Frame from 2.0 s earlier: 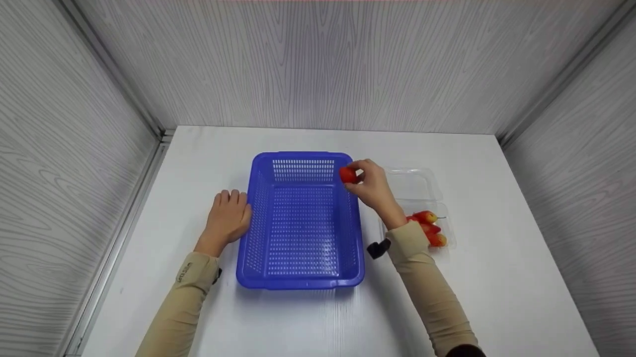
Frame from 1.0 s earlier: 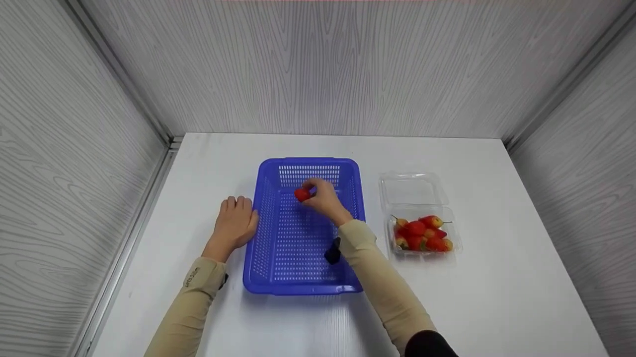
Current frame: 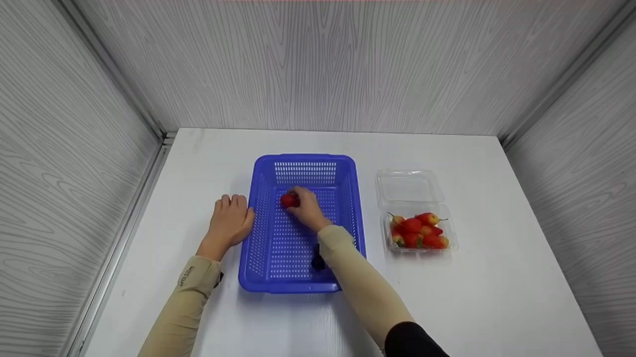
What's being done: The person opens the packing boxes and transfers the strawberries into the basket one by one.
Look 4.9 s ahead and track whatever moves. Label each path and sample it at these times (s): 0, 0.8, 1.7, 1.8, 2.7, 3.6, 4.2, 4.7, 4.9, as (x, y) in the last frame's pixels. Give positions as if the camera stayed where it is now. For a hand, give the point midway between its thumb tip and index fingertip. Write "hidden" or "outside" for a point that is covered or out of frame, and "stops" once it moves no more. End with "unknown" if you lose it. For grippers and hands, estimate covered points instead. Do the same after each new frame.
right hand: (284, 196) (281, 195) (282, 194) (282, 195) (283, 194) (298, 177) (334, 161) (381, 165) (397, 174)

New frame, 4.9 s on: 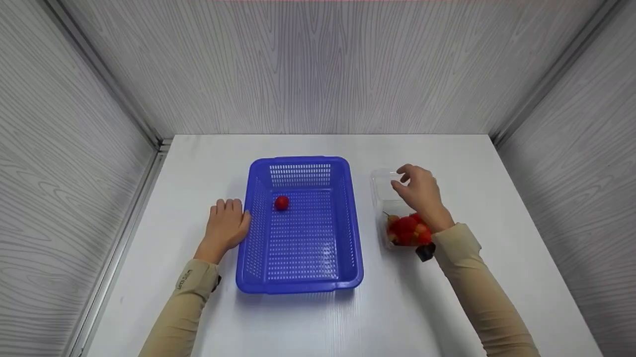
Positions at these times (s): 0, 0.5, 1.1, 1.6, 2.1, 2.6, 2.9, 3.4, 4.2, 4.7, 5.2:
red strawberry: (405, 226) (405, 226) (404, 225) (408, 222) (411, 221) (411, 218) (408, 214) (399, 208) (374, 197) (360, 192) (344, 185)
right hand: (390, 173) (401, 204) (400, 219) (400, 220) (404, 217) (402, 212) (399, 209) (389, 204) (365, 191) (352, 188) (339, 182)

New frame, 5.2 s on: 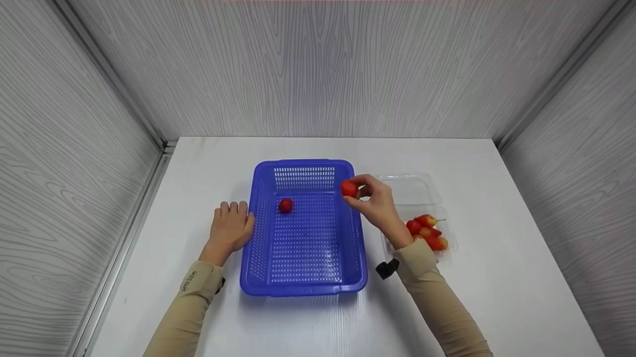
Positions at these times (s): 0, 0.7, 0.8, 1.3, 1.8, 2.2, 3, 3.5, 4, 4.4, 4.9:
red strawberry: (349, 188) (330, 180) (328, 179) (310, 188) (307, 203) (304, 206) stops
right hand: (343, 185) (326, 177) (323, 177) (306, 186) (303, 200) stops

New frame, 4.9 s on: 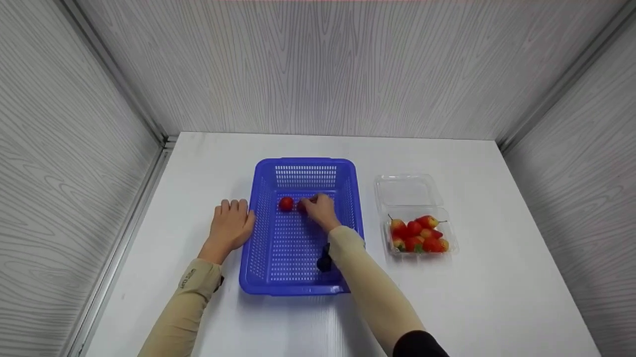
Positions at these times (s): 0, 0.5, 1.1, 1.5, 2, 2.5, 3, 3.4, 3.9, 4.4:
right hand: (302, 197) (306, 190) (326, 182) (368, 182) (414, 211) (412, 223) (408, 223) (408, 224) (414, 221) (414, 218)

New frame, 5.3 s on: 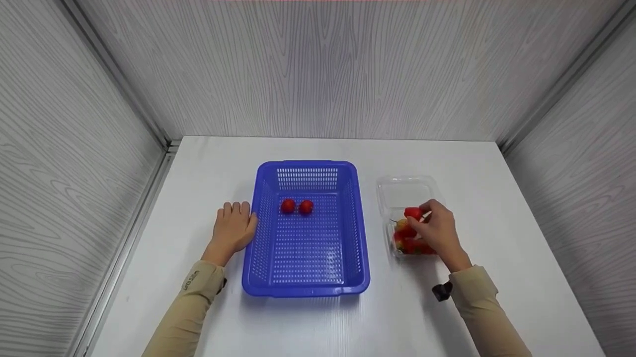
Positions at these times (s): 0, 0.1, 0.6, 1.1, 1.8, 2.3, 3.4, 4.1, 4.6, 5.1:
red strawberry: (413, 213) (413, 212) (406, 208) (390, 201) (365, 190) (345, 188) (326, 197) (324, 204) stops
right hand: (409, 209) (408, 209) (402, 205) (386, 196) (361, 187) (342, 185) (325, 191) (323, 196) stops

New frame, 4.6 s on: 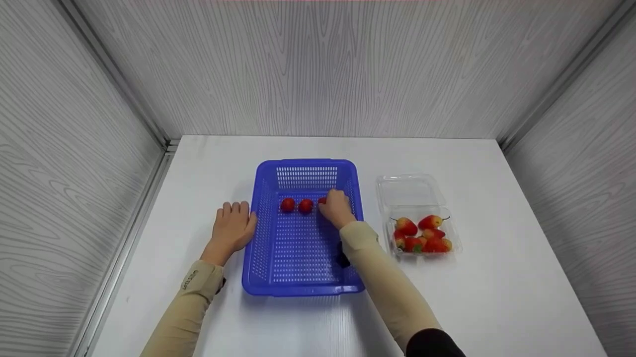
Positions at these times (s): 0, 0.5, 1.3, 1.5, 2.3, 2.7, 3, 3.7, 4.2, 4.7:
right hand: (321, 198) (321, 198) (316, 195) (320, 198) (320, 200) (317, 200) (317, 200) (331, 181) (370, 174) (408, 193)

